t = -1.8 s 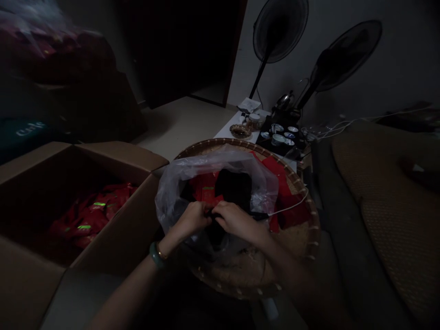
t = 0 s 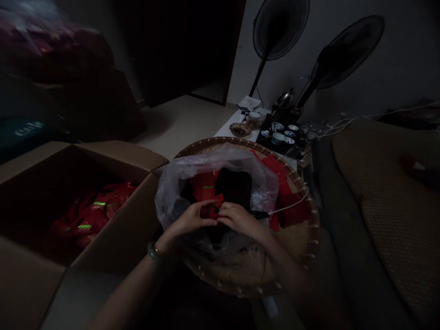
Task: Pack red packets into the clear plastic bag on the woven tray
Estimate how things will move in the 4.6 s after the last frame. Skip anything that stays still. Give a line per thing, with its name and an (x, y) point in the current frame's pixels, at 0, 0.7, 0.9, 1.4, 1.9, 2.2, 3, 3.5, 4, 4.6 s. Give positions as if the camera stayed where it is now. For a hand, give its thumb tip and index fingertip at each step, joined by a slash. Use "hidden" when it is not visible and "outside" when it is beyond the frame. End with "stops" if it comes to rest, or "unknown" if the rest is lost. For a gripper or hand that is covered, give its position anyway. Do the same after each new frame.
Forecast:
red foil packet: (215, 210) (218, 221) (219, 215) (222, 221) (222, 218) (217, 216) (228, 208) (231, 209) (230, 214) (229, 209)
black corded heat sealer: (254, 214) (254, 214) (254, 214) (254, 214) (254, 214) (247, 216) (246, 203) (246, 199) stops
left hand: (219, 221)/(217, 204) (224, 215)/(221, 213) (228, 227)/(223, 222) (224, 241)/(220, 235) (230, 230)/(223, 229) (226, 220)/(224, 216) (240, 213)/(234, 210) (243, 220)/(236, 217) (239, 231)/(232, 225) (239, 226)/(232, 222)
right hand: (219, 219)/(217, 221) (223, 206)/(226, 210) (225, 204)/(227, 207) (218, 206)/(222, 208) (223, 201)/(224, 204) (242, 223)/(236, 205) (240, 207)/(235, 195) (239, 201)/(235, 195) (239, 202)/(235, 195) (241, 200)/(238, 193)

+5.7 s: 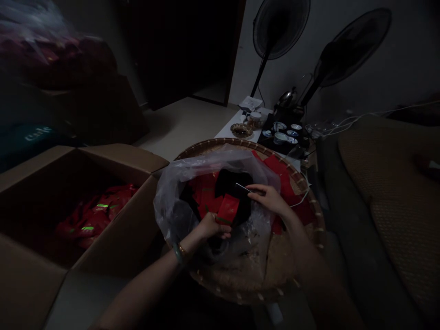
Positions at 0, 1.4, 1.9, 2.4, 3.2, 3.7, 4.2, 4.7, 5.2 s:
red foil packet: (228, 211) (223, 223) hidden hidden hidden hidden hidden hidden hidden
red foil packet: hidden hidden hidden hidden (208, 203) (214, 214) (211, 228) (213, 218) (213, 217)
black corded heat sealer: (253, 192) (246, 205) stops
open cardboard box: (78, 219) (78, 219) (78, 219) (67, 224) (65, 250) stops
left hand: (236, 232)/(229, 226) (217, 209)/(223, 211) (111, 201)/(102, 194) (111, 253)/(113, 254) (208, 210)/(211, 204) (209, 218)/(212, 214) (208, 219)/(211, 219) (209, 222)/(208, 208) (210, 217)/(215, 221)
right hand: (246, 196)/(244, 189) (221, 221)/(224, 222) (232, 224)/(228, 222) (235, 233)/(230, 231) (219, 208)/(213, 207) (222, 218)/(218, 211) (219, 217)/(212, 202) (223, 220)/(216, 220) (222, 216)/(218, 203)

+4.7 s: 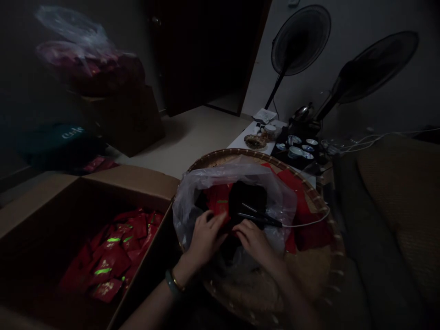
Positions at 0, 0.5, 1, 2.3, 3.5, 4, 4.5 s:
red foil packet: (228, 228) (229, 227) (230, 230) (229, 238) (224, 230) stops
small dark sachet: hidden hidden hidden hidden (234, 191) (240, 192) (240, 203)
left hand: (224, 232)/(225, 217) (226, 227)/(231, 231) (226, 232)/(230, 237) (222, 225)/(224, 222) (219, 221)/(227, 221) stops
right hand: (239, 232)/(232, 231) (239, 227)/(235, 214) (237, 230)/(236, 231) (229, 233)/(227, 236) (235, 196)/(230, 183) (238, 195)/(237, 188) (242, 197)/(243, 193)

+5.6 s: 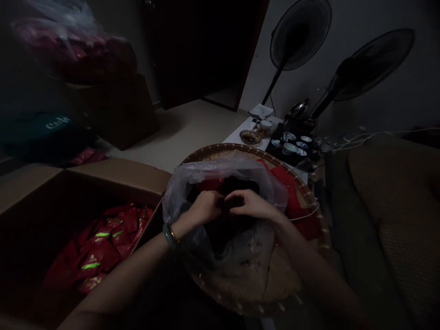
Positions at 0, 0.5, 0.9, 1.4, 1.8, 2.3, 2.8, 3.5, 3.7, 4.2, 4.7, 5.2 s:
red foil packet: (219, 211) (219, 210) (218, 205) (219, 206) (217, 206) (221, 213) (221, 217) (220, 222) (219, 222) (215, 222) (218, 224) (219, 232)
left hand: (220, 208)/(225, 205) (219, 207)/(227, 199) (219, 209)/(226, 196) (217, 210)/(225, 195) (215, 205)/(218, 189) (220, 209)/(222, 194) (224, 230)/(224, 223) (226, 230)/(220, 230) (225, 229)/(219, 230) (225, 229)/(226, 223) (227, 233)/(224, 231) (224, 222)/(224, 226)
right hand: (231, 211)/(224, 201) (232, 211)/(225, 205) (229, 211)/(223, 203) (227, 212)/(219, 202) (225, 215)/(221, 202) (225, 218)/(222, 220) (224, 214)/(230, 223) (221, 227)/(223, 226) (227, 223)/(226, 223) (245, 205)/(243, 197) (221, 228)/(222, 232) (224, 217)/(223, 213)

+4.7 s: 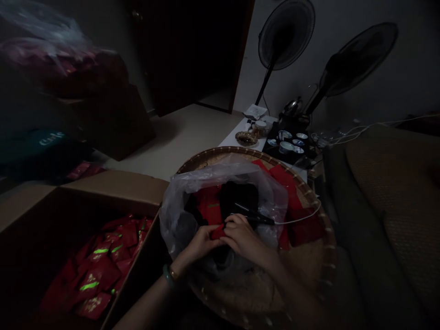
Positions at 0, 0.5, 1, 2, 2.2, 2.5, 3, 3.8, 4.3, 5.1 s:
red foil packet: (218, 234) (220, 242) (219, 228) (220, 239) (221, 231) (222, 228) (234, 225) (236, 229) (234, 226) (233, 228)
left hand: (228, 242)/(225, 240) (224, 231)/(224, 234) (221, 219)/(221, 219) (230, 231)/(228, 230) (229, 229)/(226, 228) (230, 225)/(228, 223) (244, 224)/(240, 221) (246, 228)/(243, 225) (236, 207)/(234, 204) (238, 219)/(234, 212)
right hand: (221, 238)/(222, 241) (223, 226)/(223, 221) (225, 220)/(227, 224) (225, 222)/(228, 225) (236, 219)/(236, 208) (247, 219)/(243, 205) (249, 219)/(244, 204) (243, 214)/(241, 206) (242, 216)/(239, 207) (246, 216)/(242, 203)

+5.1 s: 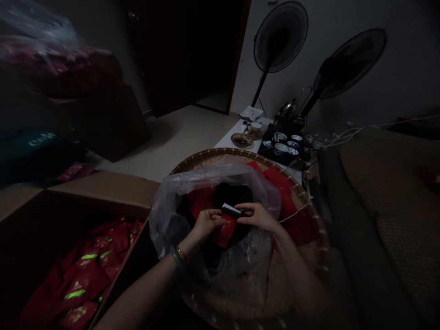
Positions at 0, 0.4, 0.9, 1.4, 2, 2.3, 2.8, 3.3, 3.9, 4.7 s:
red foil packet: (224, 231) (218, 230) (218, 237) (131, 199) hidden hidden hidden hidden hidden hidden
red foil packet: hidden hidden hidden hidden (204, 210) (209, 212) (212, 221) (215, 223) (215, 226) (217, 221)
black corded heat sealer: (241, 213) (244, 212) (245, 225) stops
left hand: (230, 222)/(226, 215) (222, 217)/(222, 212) (220, 217)/(220, 221) (148, 214)/(153, 210) (191, 212)/(194, 204) (202, 213)/(201, 203) (200, 213)/(200, 200) (211, 221)/(213, 222) stops
right hand: (238, 219)/(234, 205) (239, 216)/(238, 203) (223, 221)/(226, 224) (237, 204)/(236, 209) (210, 218)/(211, 209) (219, 214)/(218, 215) (220, 223)/(212, 214) (223, 212)/(221, 199) (223, 216)/(219, 202) (222, 214)/(224, 212)

